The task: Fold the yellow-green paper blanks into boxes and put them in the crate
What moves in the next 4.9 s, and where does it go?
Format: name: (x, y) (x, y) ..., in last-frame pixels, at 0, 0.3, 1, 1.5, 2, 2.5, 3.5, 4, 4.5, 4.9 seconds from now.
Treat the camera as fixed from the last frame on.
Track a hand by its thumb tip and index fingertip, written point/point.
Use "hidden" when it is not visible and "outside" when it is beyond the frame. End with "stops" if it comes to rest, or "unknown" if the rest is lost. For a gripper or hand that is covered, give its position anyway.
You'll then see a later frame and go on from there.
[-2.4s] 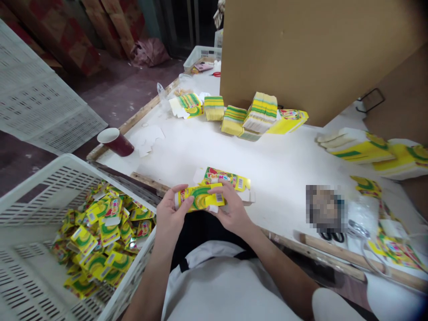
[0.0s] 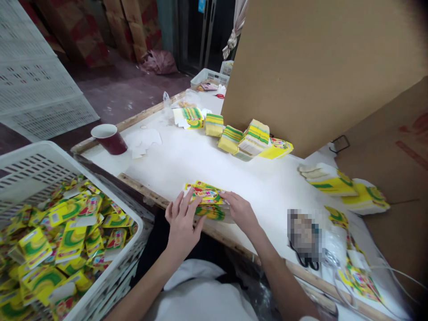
yellow-green paper box blank: hidden hidden hidden (207, 194) (206, 183) (176, 202) (178, 203) (174, 203) (180, 200) (190, 198)
left hand: (201, 214)/(202, 199) (199, 217)/(203, 207) (199, 214)/(203, 205) (208, 205)/(188, 186) (210, 211)/(184, 179) (162, 202)/(188, 189) (170, 208)/(189, 198) (172, 199)/(186, 195) unknown
right hand: (230, 202)/(217, 196) (229, 203)/(220, 191) (231, 202)/(220, 193) (232, 202)/(221, 194) (233, 202)/(226, 204) (202, 225)/(191, 206) (191, 227)/(198, 214) (185, 234)/(188, 213) (194, 219)/(190, 209) (203, 208)/(200, 208)

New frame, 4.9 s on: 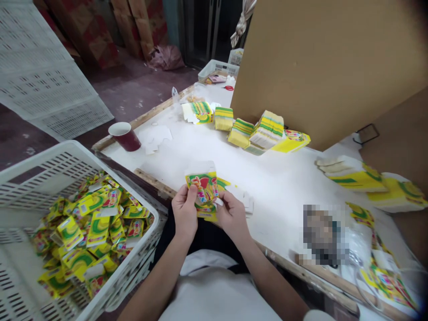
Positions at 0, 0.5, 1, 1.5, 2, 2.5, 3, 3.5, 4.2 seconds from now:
yellow-green paper box blank: (203, 192) (203, 198) (215, 205) (209, 204) (207, 206) (208, 207) stops
left hand: (196, 186)/(200, 187) (174, 193)/(180, 171) (215, 218)/(210, 188) (212, 211)/(207, 189) (209, 214)/(205, 189) (209, 217)/(209, 190) (210, 214)/(207, 196) (209, 214)/(207, 195) (215, 218)/(209, 197)
right hand: (215, 201)/(212, 201) (231, 196)/(219, 196) (223, 198)/(216, 180) (216, 210)/(204, 194) (219, 213)/(207, 209) (216, 216)/(207, 215) (222, 214)/(212, 208) (216, 219)/(206, 205) (221, 216)/(216, 210)

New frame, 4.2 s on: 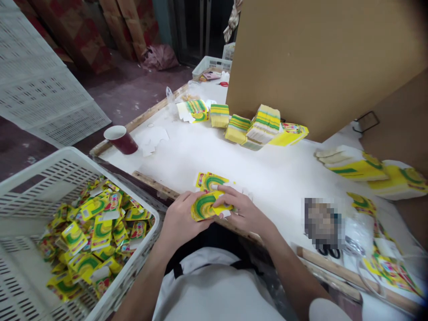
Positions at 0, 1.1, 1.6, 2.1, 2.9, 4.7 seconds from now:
yellow-green paper box blank: (209, 205) (189, 204) hidden hidden hidden hidden
yellow-green paper box blank: hidden hidden (217, 188) (213, 186) (209, 194) (209, 194)
left hand: (213, 215)/(207, 195) (179, 208)/(177, 199) (166, 194)/(157, 182) (202, 194)/(194, 178) (199, 196)/(195, 189) (213, 205)/(196, 176)
right hand: (219, 213)/(214, 208) (221, 207)/(222, 180) (231, 199)/(227, 186) (228, 203)/(223, 191) (216, 205)/(213, 198) unknown

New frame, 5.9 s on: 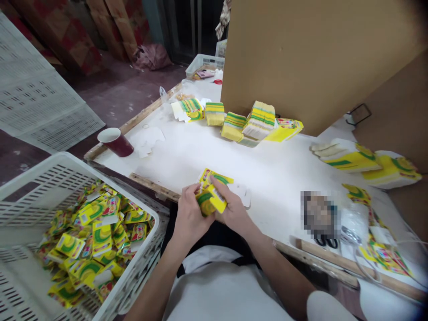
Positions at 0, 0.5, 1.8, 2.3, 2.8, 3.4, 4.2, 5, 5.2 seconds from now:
yellow-green paper box blank: (210, 200) (208, 203) (202, 209) (204, 205) (81, 208) (63, 264) stops
yellow-green paper box blank: hidden hidden hidden hidden (219, 185) (217, 186) (190, 194) stops
left hand: (210, 209)/(202, 186) (210, 213)/(206, 193) (204, 220)/(201, 199) (204, 214)/(202, 194) (114, 203)/(56, 186) (200, 206)/(193, 189) (191, 189)/(191, 185) (193, 189)/(195, 180) (191, 187)/(196, 179)
right hand: (213, 200)/(211, 175) (218, 210)/(206, 203) (211, 216)/(204, 212) (209, 213)/(202, 195) (243, 190)/(237, 181) (230, 202)/(227, 187) (202, 209)/(202, 198) (204, 215)/(194, 197) (204, 215)/(194, 205)

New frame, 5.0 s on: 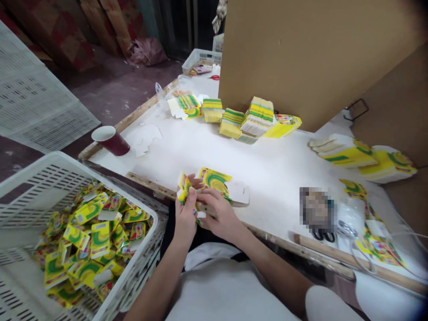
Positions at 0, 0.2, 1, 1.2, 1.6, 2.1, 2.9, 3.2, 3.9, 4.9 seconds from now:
yellow-green paper box blank: (187, 193) (186, 195) (195, 197) (196, 199) (199, 201) stops
left hand: (191, 187)/(193, 178) (189, 185)/(194, 177) (201, 191)/(200, 181) (200, 191)/(201, 182) (202, 191)/(204, 181) (205, 189)/(204, 181) (207, 192)/(208, 184) stops
right hand: (203, 213)/(193, 195) (203, 213)/(192, 203) (204, 209)/(191, 202) (203, 211)/(193, 201) (205, 209)/(199, 186) (206, 210)/(199, 188) (210, 208)/(200, 191) (209, 208)/(201, 198) (209, 210)/(201, 199) (210, 210)/(201, 195)

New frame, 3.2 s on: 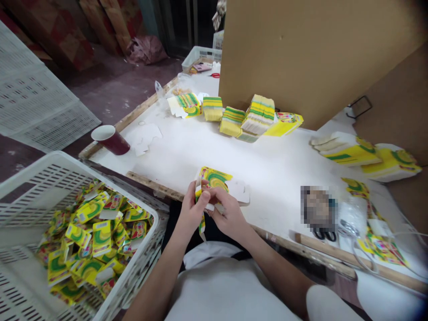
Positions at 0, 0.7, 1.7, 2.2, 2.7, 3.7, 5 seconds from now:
yellow-green paper box blank: (200, 203) (199, 202) (200, 202) (200, 202) (199, 206) (199, 205) (212, 201)
left hand: (208, 190)/(208, 184) (208, 190)/(206, 184) (210, 191)/(208, 185) (209, 192)/(208, 183) (204, 210)/(211, 188) (206, 207)/(207, 189) (216, 209)/(210, 190)
right hand: (209, 208)/(201, 198) (209, 209)/(201, 198) (210, 209)/(201, 194) (208, 209)/(201, 195) (217, 205)/(212, 202) (215, 203)/(211, 197) (210, 196)/(204, 183)

